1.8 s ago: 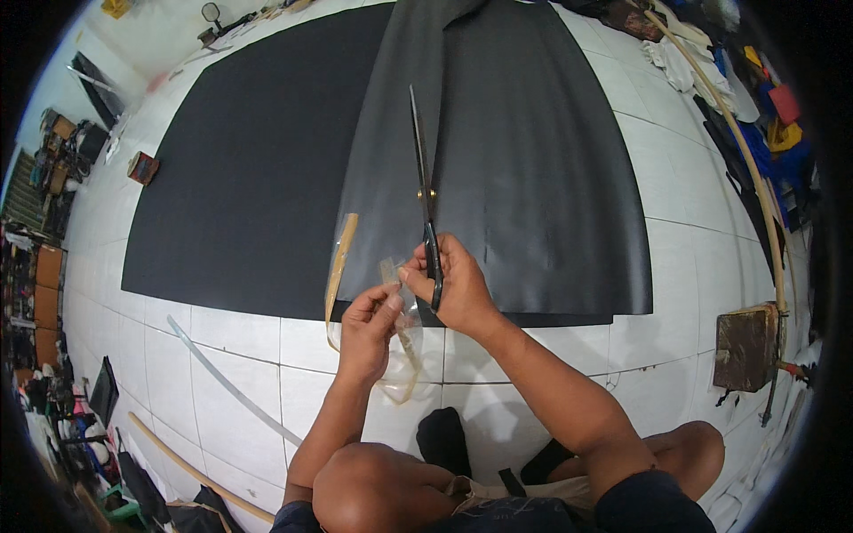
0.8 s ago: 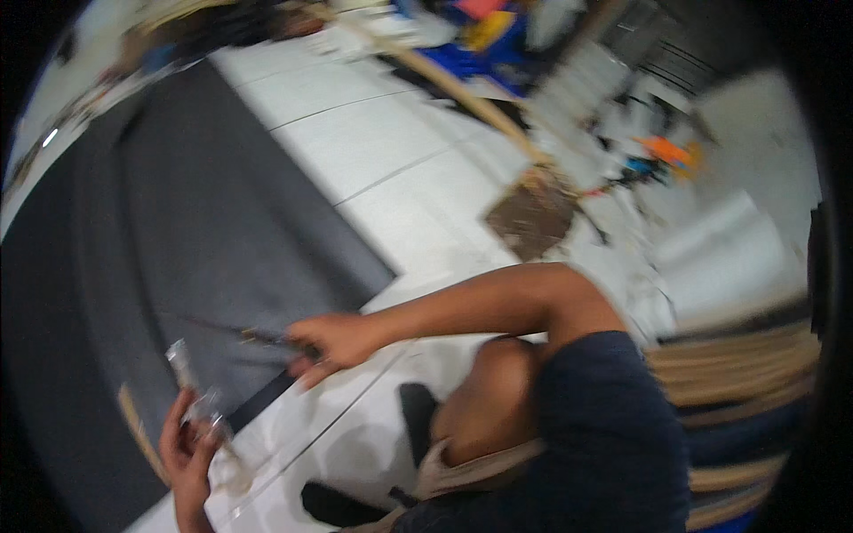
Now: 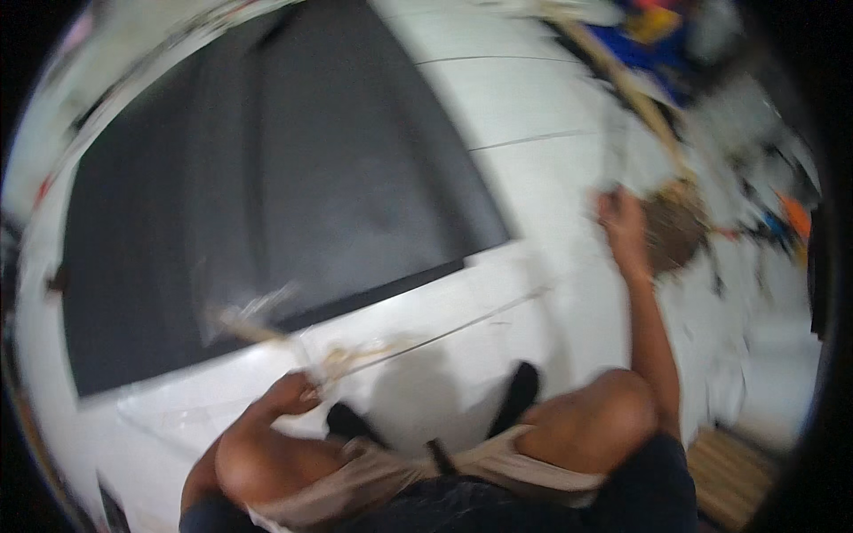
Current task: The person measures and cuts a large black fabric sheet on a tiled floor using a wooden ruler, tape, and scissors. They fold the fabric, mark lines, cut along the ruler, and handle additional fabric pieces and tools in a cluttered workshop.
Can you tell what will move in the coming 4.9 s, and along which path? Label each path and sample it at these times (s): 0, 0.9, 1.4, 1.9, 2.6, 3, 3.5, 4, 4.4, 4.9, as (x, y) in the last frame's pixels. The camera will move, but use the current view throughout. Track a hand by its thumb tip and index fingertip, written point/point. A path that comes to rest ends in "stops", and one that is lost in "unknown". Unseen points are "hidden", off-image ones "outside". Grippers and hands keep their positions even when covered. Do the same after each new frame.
large black scissors: (614, 167) (609, 277) (620, 281) (620, 281) (620, 281) (620, 281) (609, 271) (599, 271) (597, 282) (763, 292)
tan translucent tape strip: (300, 353) (242, 289) (670, 257) (655, 254) (656, 322) (659, 335) stops
left hand: (323, 395)/(319, 392) (248, 278)/(240, 280) (669, 250)/(667, 244) (626, 235)/(623, 213) (741, 192)/(732, 188) (793, 201)/(784, 192) (805, 203)/(793, 196) (800, 201)/(796, 193) stops
right hand: (602, 201)/(606, 195) (597, 296)/(610, 297) (617, 255)/(611, 237) (655, 270)/(657, 266) (658, 309)/(657, 306) (588, 290)/(599, 288) (584, 295)/(584, 294) (572, 293)/(571, 295) (569, 305)/(567, 306) (740, 324)/(730, 320)

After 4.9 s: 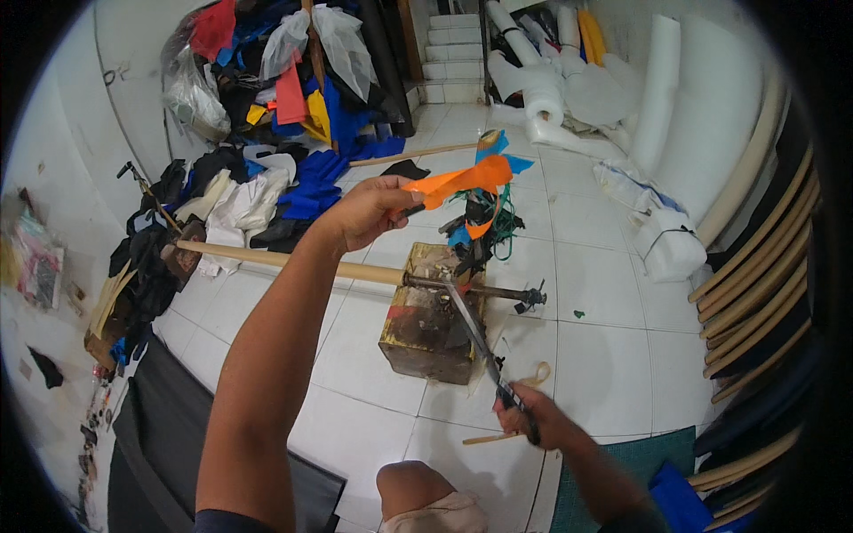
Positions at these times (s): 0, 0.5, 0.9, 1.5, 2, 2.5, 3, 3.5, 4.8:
large black scissors: (490, 362) (498, 261) (490, 259) (478, 317) (416, 440) (430, 430) (375, 452) (375, 452) hidden
small orange tape piece: hidden hidden hidden (388, 209) (282, 496) outside outside (122, 467) (136, 392)
left hand: (422, 196)/(420, 192) (425, 193)/(422, 190) (426, 199)/(425, 194) (392, 221)/(396, 206) (291, 496)/(290, 486) outside outside (111, 460)/(127, 468) (151, 415)/(156, 413)
right hand: (499, 417)/(497, 411) (513, 280)/(508, 315) (494, 284)/(504, 311) (491, 362)/(488, 354) (426, 464)/(437, 455) (441, 458)/(446, 445) (212, 531)/outside (121, 464)/(129, 472) (132, 389)/(139, 393)

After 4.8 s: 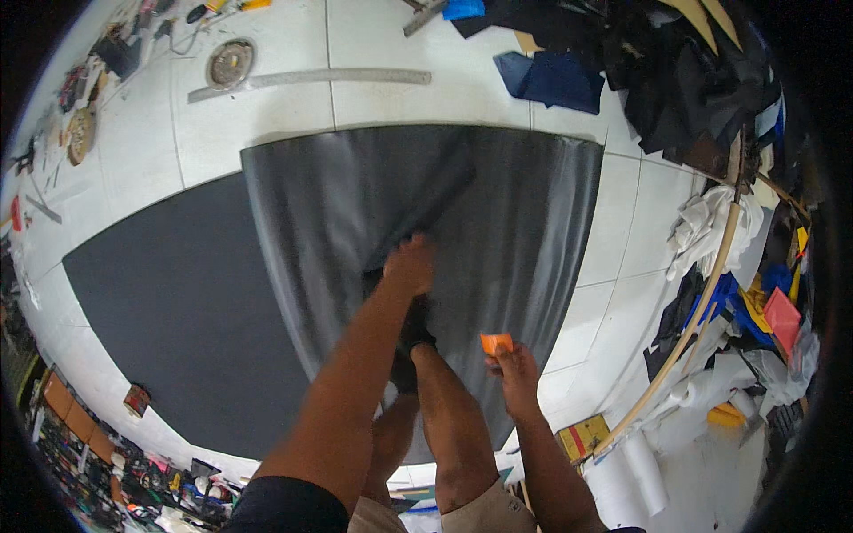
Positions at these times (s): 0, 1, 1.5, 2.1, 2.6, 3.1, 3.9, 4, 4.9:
small orange tape piece: (496, 344) (383, 210) (362, 215) (351, 218) (357, 221) stops
left hand: (427, 269)/(431, 246) (360, 194)/(376, 175) (363, 191)/(377, 175) (343, 220)/(373, 175) (339, 212)/(359, 174) (324, 482)/(313, 468) outside outside outside
right hand: (503, 348)/(498, 347) (376, 223)/(380, 216) (351, 229)/(362, 215) (368, 251)/(370, 221) (407, 256)/(409, 228) (515, 467)/(525, 460) (510, 500)/(504, 499) (501, 505)/(497, 504) outside

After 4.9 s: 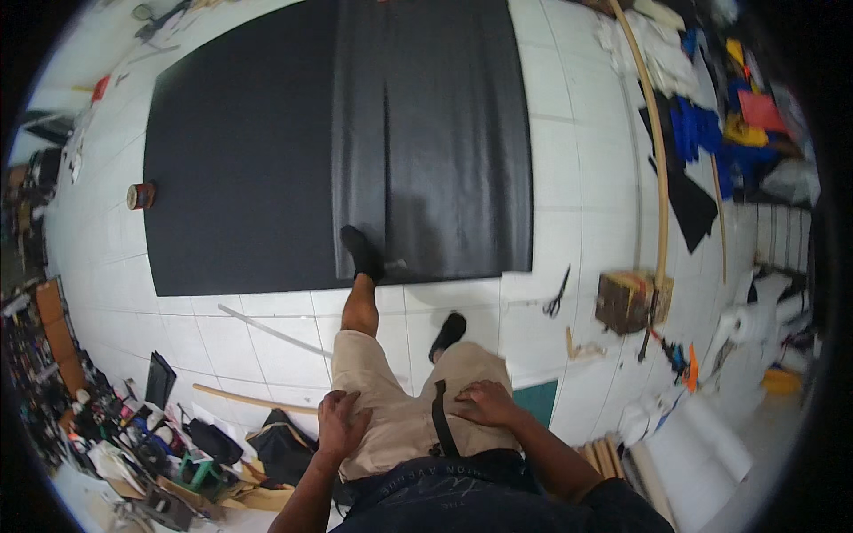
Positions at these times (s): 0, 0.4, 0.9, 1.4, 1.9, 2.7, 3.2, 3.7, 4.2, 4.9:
glossy dark gray fabric sheet: (431, 133) (431, 133) (431, 133) (440, 207) (487, 205) (493, 194) (491, 201) (493, 199) (489, 190) (489, 182)
left hand: (359, 408)/(351, 393) (382, 490)/(384, 489) (331, 270)/(319, 264) (342, 272)/(340, 269) (466, 247)/(467, 238) (447, 249)/(438, 248) (445, 248)/(432, 244) (446, 248)/(429, 236) (462, 253)/(457, 233) (441, 244)/(429, 233)
right hand: (458, 412)/(460, 395) (453, 480)/(453, 477) (450, 287)/(449, 279) (417, 284)/(423, 263) (436, 263)/(439, 262) (442, 268)/(436, 262) (493, 272)/(483, 273) (495, 271)/(488, 275) (529, 254)/(538, 257) (531, 254)/(534, 257)

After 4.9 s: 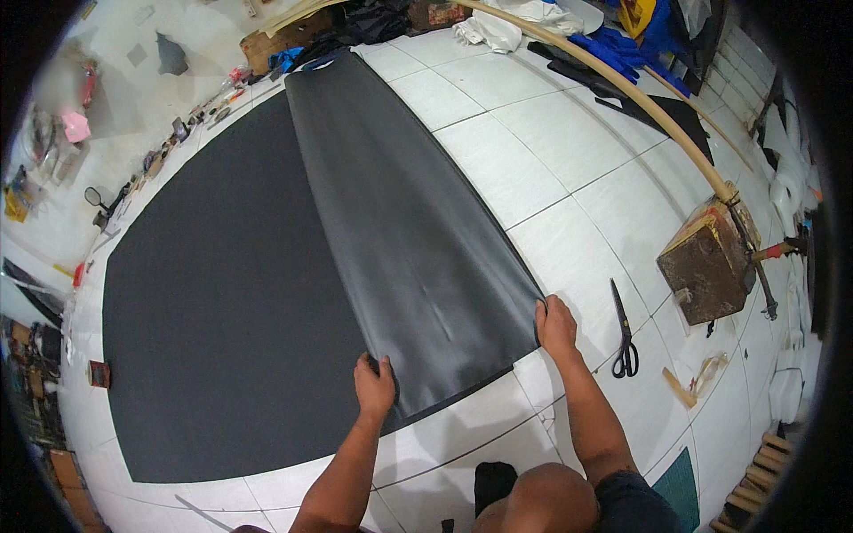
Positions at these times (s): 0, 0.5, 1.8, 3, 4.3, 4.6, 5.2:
glossy dark gray fabric sheet: (407, 233) (413, 243) (345, 260) (352, 292) hidden hidden hidden
left hand: (385, 362)/(365, 355) (382, 359)/(363, 352) (302, 389)/(282, 376) (315, 396)/(311, 393) unknown
right hand: (539, 305)/(547, 306) (537, 308)/(546, 307) (440, 375)/(466, 356) (462, 350)/(476, 339) unknown

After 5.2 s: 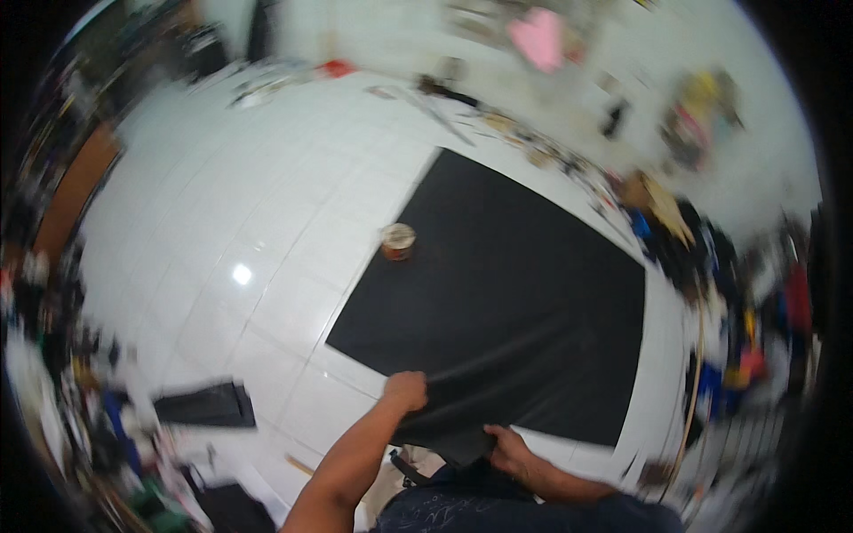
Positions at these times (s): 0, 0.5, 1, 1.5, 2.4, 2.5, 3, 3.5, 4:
glossy dark gray fabric sheet: (493, 386) (338, 315) (244, 243) (210, 211) (160, 224) (154, 227) (154, 244) (153, 219) (146, 236)
left hand: (420, 393)/(418, 385) (243, 280)/(250, 278) (192, 201)/(197, 200) (182, 167)/(187, 166) (139, 185)/(142, 184) (136, 187)/(139, 186) (126, 192)/(131, 190) (121, 198)/(128, 193) (121, 213)/(127, 212)
right hand: (485, 426)/(480, 423) (273, 328)/(277, 328) (182, 254)/(188, 258) (158, 214)/(164, 218) (120, 228)/(124, 231) (116, 230)/(121, 233) (117, 225)/(119, 229) (100, 272)/(102, 274) (93, 291)/(92, 291)

